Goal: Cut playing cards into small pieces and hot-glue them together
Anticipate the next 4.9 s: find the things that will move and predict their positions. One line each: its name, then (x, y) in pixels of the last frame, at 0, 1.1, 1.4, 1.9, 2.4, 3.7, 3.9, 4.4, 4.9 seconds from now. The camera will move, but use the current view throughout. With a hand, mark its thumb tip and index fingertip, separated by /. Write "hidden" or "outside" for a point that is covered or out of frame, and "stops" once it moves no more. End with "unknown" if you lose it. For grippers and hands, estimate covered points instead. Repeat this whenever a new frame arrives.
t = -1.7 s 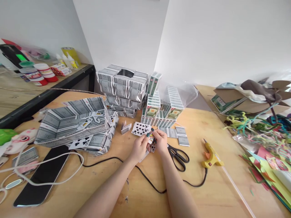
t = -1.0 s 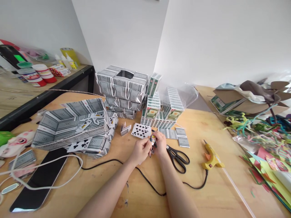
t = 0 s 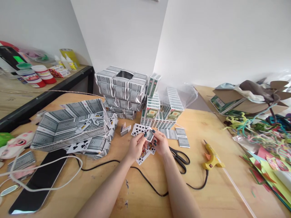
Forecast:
black-handled scissors: (178, 157) (178, 157) (178, 157) (178, 157) (171, 163) (145, 166) (144, 162) (149, 161) (150, 159)
small card piece with grey patterned back: (149, 135) (150, 138) (149, 137) (147, 134) (145, 132) (136, 126) (137, 126) (143, 132) (143, 132)
left hand: (146, 137)/(147, 142) (150, 138)/(148, 143) (149, 136)/(145, 142) (146, 136)/(143, 140) (143, 134)/(140, 140) (134, 127)/(134, 133) (135, 127)/(136, 133) (141, 132)/(141, 138) (142, 132)/(141, 138)
right hand: (154, 132)/(155, 138) (152, 130)/(150, 137) (153, 128)/(152, 136) (183, 166)/(179, 156) (178, 172)/(179, 172) (153, 172)/(148, 171) (150, 168)/(147, 167) (154, 166)/(147, 165) (154, 166)/(147, 164)

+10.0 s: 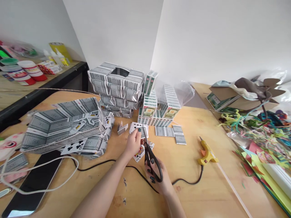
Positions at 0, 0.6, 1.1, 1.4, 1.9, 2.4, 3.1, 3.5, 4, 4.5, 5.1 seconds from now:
black-handled scissors: (151, 157) (150, 157) (150, 158) (149, 157) (159, 152) (167, 150) (164, 150) (173, 155) stops
small card piece with grey patterned back: (142, 132) (142, 132) (141, 132) (141, 132) (140, 132) (140, 131) (140, 133) (146, 134) (149, 134) (162, 131) (150, 135)
left hand: (140, 132)/(141, 137) (140, 132)/(141, 138) (140, 132)/(141, 137) (140, 132)/(141, 138) (139, 132)/(139, 139) (140, 132)/(141, 131) (141, 133)/(142, 136) (144, 136)/(145, 138) (145, 137)/(145, 138) (150, 141)/(144, 143) (145, 139)/(146, 142)
right hand: (151, 160)/(149, 165) (150, 160)/(149, 164) (150, 160)/(149, 164) (149, 160)/(149, 165) (156, 156)/(159, 157) (169, 155)/(171, 151) (166, 151)/(164, 150) (148, 131)/(148, 135) (154, 132)/(153, 136) (163, 129)/(164, 132) (151, 133)/(152, 135)

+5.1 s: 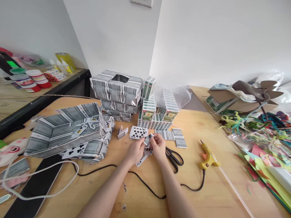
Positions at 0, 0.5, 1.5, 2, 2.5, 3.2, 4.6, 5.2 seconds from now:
small card piece with grey patterned back: (150, 138) (150, 137) (147, 138) (156, 134) (153, 136) (157, 135) (149, 138) hidden
narrow card offcut strip: (147, 140) (146, 138) (144, 138) (138, 133) (110, 114) hidden hidden hidden
cut piece of a face card: (150, 150) (150, 150) (150, 150) (150, 150) (150, 150) (150, 150) (146, 137) (143, 136)
left hand: (145, 142)/(146, 146) (143, 139)/(143, 145) (142, 139)/(144, 138) (137, 135)/(139, 134) (97, 121)/(97, 115) (139, 144)/(141, 139) (147, 142)/(147, 133) (143, 140)/(144, 132)
right hand: (151, 136)/(152, 139) (153, 135)/(155, 135) (149, 137)/(148, 137) (157, 134)/(155, 138) (155, 135)/(149, 140) (160, 133)/(157, 135) (151, 137)/(150, 136) (146, 143)/(146, 134)

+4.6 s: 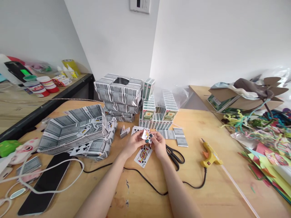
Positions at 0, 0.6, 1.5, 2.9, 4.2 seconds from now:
left hand: (148, 141)/(147, 132) (144, 138)/(144, 131) (144, 135)/(144, 132) (141, 135)/(142, 133) (142, 135)/(144, 138)
right hand: (151, 136)/(150, 135) (146, 141)/(147, 133) (148, 136)/(147, 135) (143, 141)/(145, 140) (141, 142)/(140, 141)

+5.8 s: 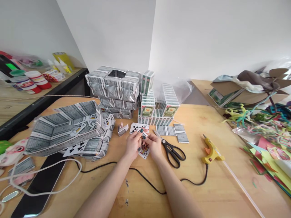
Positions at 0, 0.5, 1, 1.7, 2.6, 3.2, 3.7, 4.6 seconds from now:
left hand: (143, 131)/(146, 131) (144, 131)/(147, 131) (144, 132)/(147, 133) (145, 135)/(145, 135) (147, 135)/(146, 139) (145, 135)/(144, 142) (146, 135)/(144, 142) (144, 136)/(142, 144)
right hand: (144, 138)/(144, 140) (143, 137)/(144, 143) (143, 137)/(144, 143) (149, 135)/(147, 131) (149, 133)/(148, 141) (148, 134)/(149, 139) (149, 134)/(150, 141) (148, 135)/(152, 142)

